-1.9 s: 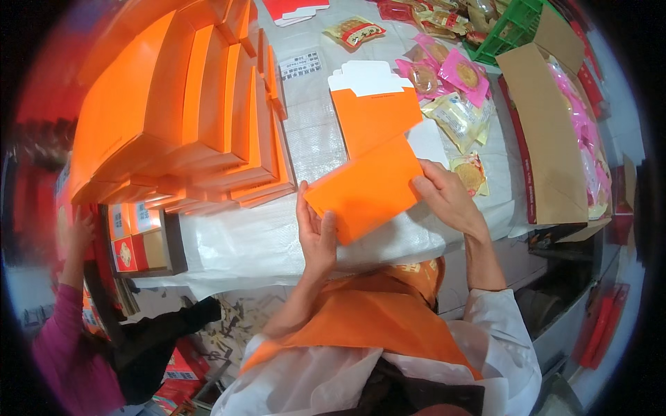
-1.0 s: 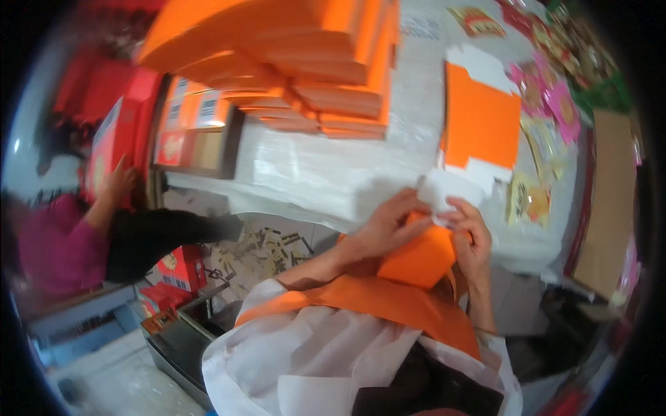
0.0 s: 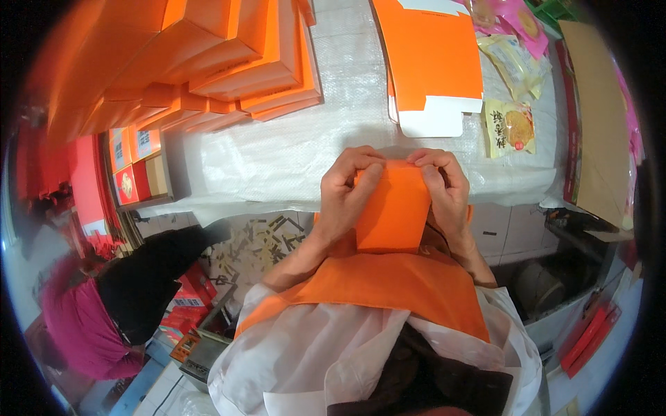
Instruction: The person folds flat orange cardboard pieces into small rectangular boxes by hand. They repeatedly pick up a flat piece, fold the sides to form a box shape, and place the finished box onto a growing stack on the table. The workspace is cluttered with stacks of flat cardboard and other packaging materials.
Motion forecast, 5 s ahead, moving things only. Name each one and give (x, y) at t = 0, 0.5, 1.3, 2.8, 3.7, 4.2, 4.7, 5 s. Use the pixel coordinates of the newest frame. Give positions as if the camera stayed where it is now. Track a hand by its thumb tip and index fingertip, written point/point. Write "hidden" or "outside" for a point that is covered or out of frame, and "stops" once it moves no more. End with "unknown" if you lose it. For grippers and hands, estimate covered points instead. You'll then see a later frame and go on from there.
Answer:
orange cardboard box: (393, 206) (393, 206) (76, 103) (50, 67) stops
orange cardboard box: (435, 57) (435, 57) (435, 57) (443, 46) (393, 122) (403, 210) (415, 218) (410, 208)
left hand: (377, 171)/(379, 168) (380, 177)/(383, 169) (74, 221)/(46, 202) (389, 48)/(413, 61) (388, 127)/(356, 91) (400, 181)/(379, 132) (414, 181)/(402, 169) (422, 174)/(415, 156)
right hand: (426, 168)/(418, 162) (422, 179)/(412, 173) (395, 229)/(385, 131) (468, 138)/(454, 119) (465, 194)/(448, 185) (440, 150)/(427, 146) (457, 164)/(450, 150) (454, 156)/(450, 141)

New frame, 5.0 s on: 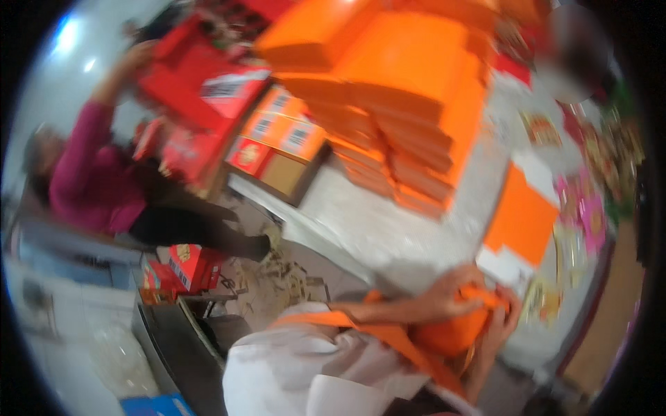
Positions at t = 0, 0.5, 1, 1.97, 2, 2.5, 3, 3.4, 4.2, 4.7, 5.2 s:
orange cardboard box: (455, 324) (469, 321) (485, 326) (495, 267) (495, 267) (496, 269) (487, 260) (491, 265) (454, 321) (451, 322) (444, 322)
yellow mooncake packet: (542, 302) (542, 302) (542, 302) (548, 286) (549, 286) (540, 278) (535, 258) hidden hidden hidden hidden
left hand: (476, 305)/(479, 291) (463, 299)/(470, 294) (458, 313)/(476, 288) (458, 251)/(453, 221) (456, 250)/(451, 221) (457, 257)/(449, 224) (448, 251)/(440, 220) (447, 262)/(439, 233) (454, 301)/(453, 284) (453, 292)/(459, 286) (449, 298)/(452, 294)
right hand: (499, 305)/(502, 293) (485, 307)/(482, 302) (499, 315)/(507, 300) (559, 295)/(566, 281) (561, 295)/(568, 281) (542, 289)/(550, 274) (532, 290)/(538, 274) (530, 298)/(535, 281) (478, 314)/(488, 309) (481, 307)/(486, 299) (478, 313)/(473, 307)

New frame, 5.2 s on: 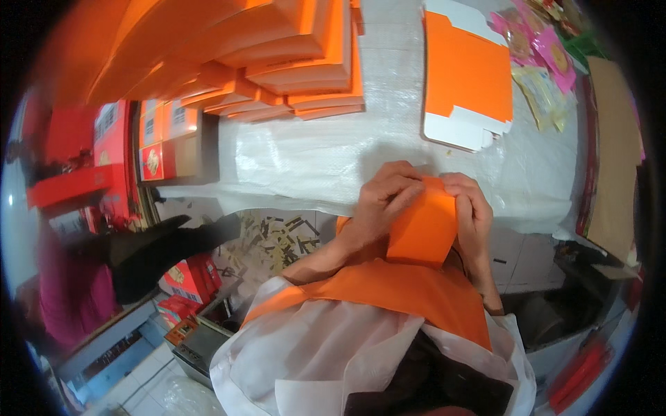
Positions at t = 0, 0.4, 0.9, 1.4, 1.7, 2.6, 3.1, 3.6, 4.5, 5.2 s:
orange cardboard box: (423, 222) (397, 209) (263, 162) stops
orange cardboard box: (467, 76) (467, 76) (467, 76) (469, 75) (469, 92) (473, 150) (444, 162) (435, 217) (439, 211) (461, 160)
left hand: (416, 191)/(418, 185) (367, 198)/(341, 160) (243, 133)/(227, 120) (427, 128)/(416, 94) (452, 105)/(428, 70) (456, 138)/(453, 126) (439, 167)/(425, 136) (418, 200)/(418, 167) (429, 184)/(436, 172) (428, 144)/(414, 99)
right hand: (460, 195)/(451, 190) (444, 194)/(437, 182) (467, 163)/(454, 156) (463, 132)/(476, 98) (452, 158)/(465, 121) (462, 192)/(465, 171) (475, 243)/(467, 223) (463, 194)/(460, 190) (467, 185)/(462, 178) (536, 102)/(551, 77)

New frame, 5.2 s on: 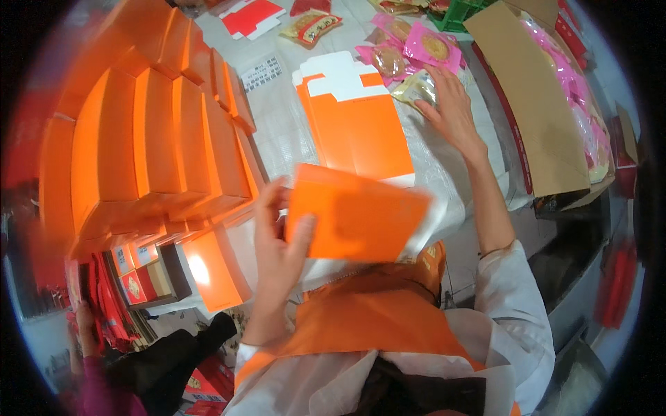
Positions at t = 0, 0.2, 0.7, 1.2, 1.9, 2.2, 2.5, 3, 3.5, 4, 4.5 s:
orange cardboard box: (356, 215) (333, 179) (335, 181) (346, 186) (339, 191) (375, 242) (366, 272) (363, 278) (359, 278) (360, 275) (366, 278)
yellow mooncake packet: (418, 92) (415, 102) (445, 137) (395, 122) (369, 128) hidden hidden hidden hidden hidden hidden
left hand: (317, 220)/(291, 188) (297, 207)/(265, 188) (307, 211)/(270, 193) (317, 218)/(282, 194) (313, 218)/(288, 197) (353, 263)/(338, 238) (351, 257)/(338, 226) (337, 243)/(328, 237) (347, 244)/(341, 232) (345, 238)/(346, 228) (347, 240)/(349, 234)
right hand: (421, 109)/(425, 75) (418, 108)/(421, 65) (445, 124)/(458, 110) (410, 128)/(408, 108) (403, 175)/(393, 151) (392, 198)/(383, 198) (380, 233)/(377, 236) (384, 234)/(382, 229) (377, 234)/(376, 219) (375, 225)/(370, 223) (383, 225)/(374, 230)

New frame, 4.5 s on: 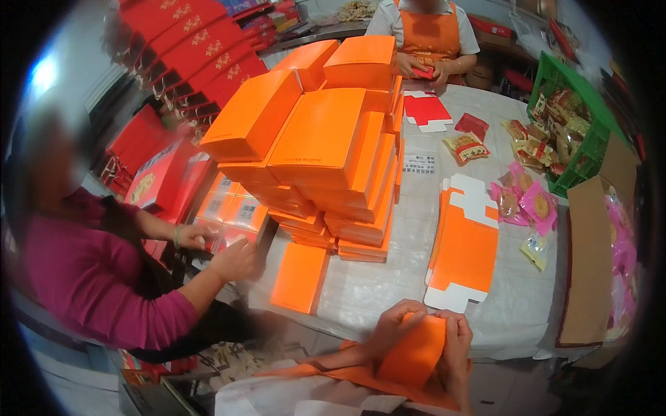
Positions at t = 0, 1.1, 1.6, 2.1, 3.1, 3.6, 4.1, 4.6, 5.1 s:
orange cardboard box: (414, 352) (336, 95) (297, 117) stops
orange cardboard box: (465, 250) (465, 250) (465, 250) (465, 250) (481, 247) (490, 237) (494, 257) (491, 281) (472, 311)
left hand: (420, 316)/(423, 313) (309, 272)/(292, 238) (386, 293)/(386, 264) (422, 322)/(429, 306) (466, 267)/(444, 242) (481, 249)/(472, 223) (464, 249)/(472, 259) (477, 278)/(460, 259) (464, 309)/(454, 278)
right hand: (449, 319)/(440, 320) (403, 66)/(409, 59) unknown

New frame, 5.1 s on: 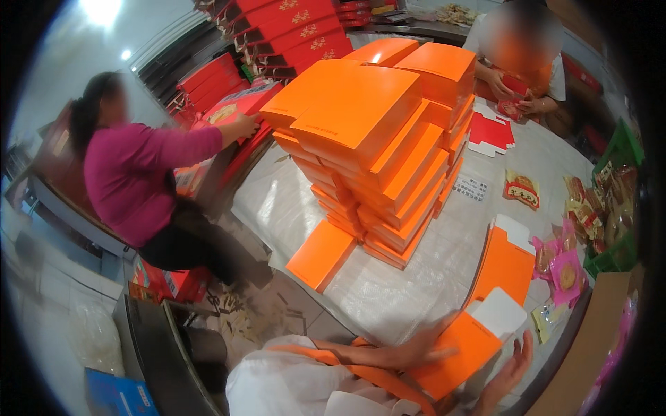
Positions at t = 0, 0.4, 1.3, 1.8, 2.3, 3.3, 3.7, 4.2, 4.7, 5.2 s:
orange cardboard box: (458, 352) (431, 369) (442, 367) (434, 369) (465, 329) (468, 285) (472, 290) (471, 296) (439, 361) (429, 369)
pink mooncake packet: (566, 277) (566, 277) (566, 277) (566, 277) (570, 270) (540, 278) (527, 283) hidden hidden hidden
left hand: (453, 346)/(458, 312) (436, 350)/(445, 337) (441, 347)/(452, 341) (436, 359)/(447, 351) (456, 312)/(469, 271) (436, 277)/(427, 251) (440, 287)/(431, 259) (444, 283)/(439, 257) (432, 358)/(442, 330) (438, 343)/(441, 334)
right hand: (503, 359)/(506, 344) (464, 355)/(456, 355) (459, 356)/(462, 352) (462, 363)/(458, 359) (553, 287)/(570, 262) (544, 285)/(552, 272) (533, 284)/(535, 270) (522, 312)/(520, 297) (475, 342)/(478, 331) (463, 361)/(478, 348)

